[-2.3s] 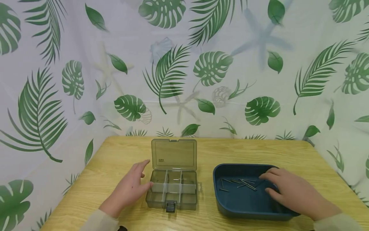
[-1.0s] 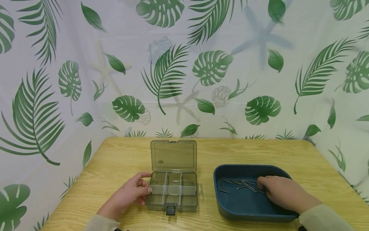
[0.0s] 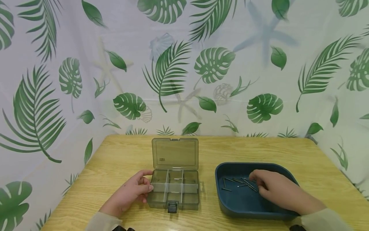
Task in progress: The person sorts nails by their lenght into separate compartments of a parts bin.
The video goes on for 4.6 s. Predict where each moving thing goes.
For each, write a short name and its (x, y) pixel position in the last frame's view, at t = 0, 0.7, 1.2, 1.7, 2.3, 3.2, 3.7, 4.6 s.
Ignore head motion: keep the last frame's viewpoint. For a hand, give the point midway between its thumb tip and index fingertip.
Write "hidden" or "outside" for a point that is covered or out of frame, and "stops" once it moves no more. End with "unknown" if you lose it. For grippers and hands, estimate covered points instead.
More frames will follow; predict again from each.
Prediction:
long steel nail: (254, 183) (215, 180) (193, 184) (187, 199) stops
right hand: (252, 178) (218, 176) (198, 178) (193, 178) (209, 173) (243, 178) (243, 182) (248, 187)

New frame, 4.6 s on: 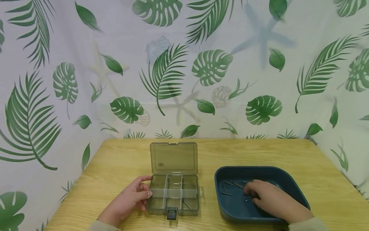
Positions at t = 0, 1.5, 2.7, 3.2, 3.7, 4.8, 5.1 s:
steel nail: (248, 194) (220, 182) (184, 177) (189, 193) stops
right hand: (248, 191) (221, 176) (189, 172) (194, 172) (201, 173) (246, 181) (253, 183)

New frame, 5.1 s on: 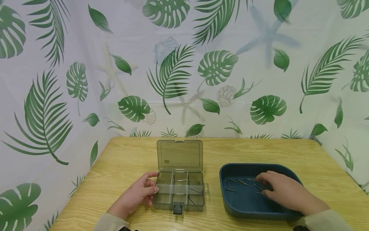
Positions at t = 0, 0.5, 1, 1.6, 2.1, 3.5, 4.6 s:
long steel nail: (262, 194) (262, 194) (262, 192) (261, 186) (248, 179) (193, 184) (195, 200)
right hand: (257, 182) (259, 183) (261, 184) (259, 181) (248, 174) (197, 180) (223, 173)

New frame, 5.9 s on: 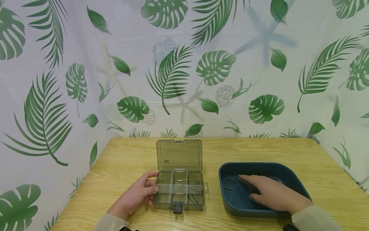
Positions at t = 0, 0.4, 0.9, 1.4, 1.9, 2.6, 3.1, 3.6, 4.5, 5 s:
long steel nail: (244, 183) (250, 185) (256, 188) (260, 192) (256, 188) (240, 181) (221, 182) (205, 186) (192, 198) (192, 198)
right hand: (244, 181) (250, 183) (256, 186) (259, 187) (256, 184) (239, 176) (222, 177) (207, 179) (199, 179) (207, 176)

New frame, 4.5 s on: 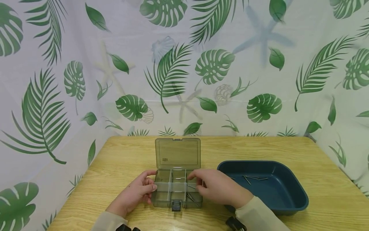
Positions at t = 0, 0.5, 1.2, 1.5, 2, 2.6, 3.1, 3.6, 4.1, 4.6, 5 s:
long steel nail: (253, 178) (253, 178) (253, 178) (253, 178) (253, 178) (251, 184) (250, 190) (251, 185) (241, 176) (221, 173) (205, 179)
right hand: (197, 177) (206, 174) (240, 170) (249, 171) (251, 175) (250, 181) (250, 182) (250, 180) (240, 171) (222, 167) (206, 172)

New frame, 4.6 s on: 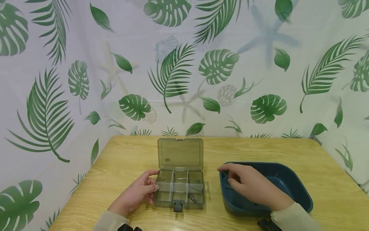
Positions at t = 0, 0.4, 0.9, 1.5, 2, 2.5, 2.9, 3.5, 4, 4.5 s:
long steel nail: (224, 175) (207, 180) (194, 182) (195, 198) stops
steel nail: hidden (266, 181) (266, 181) (266, 181) (266, 181) (262, 183) (259, 184) (255, 186) (254, 189) (257, 187)
right hand: (224, 169) (208, 173) (199, 177) (203, 175) (221, 170) (245, 173) (255, 176) (254, 184) (253, 182) (257, 183)

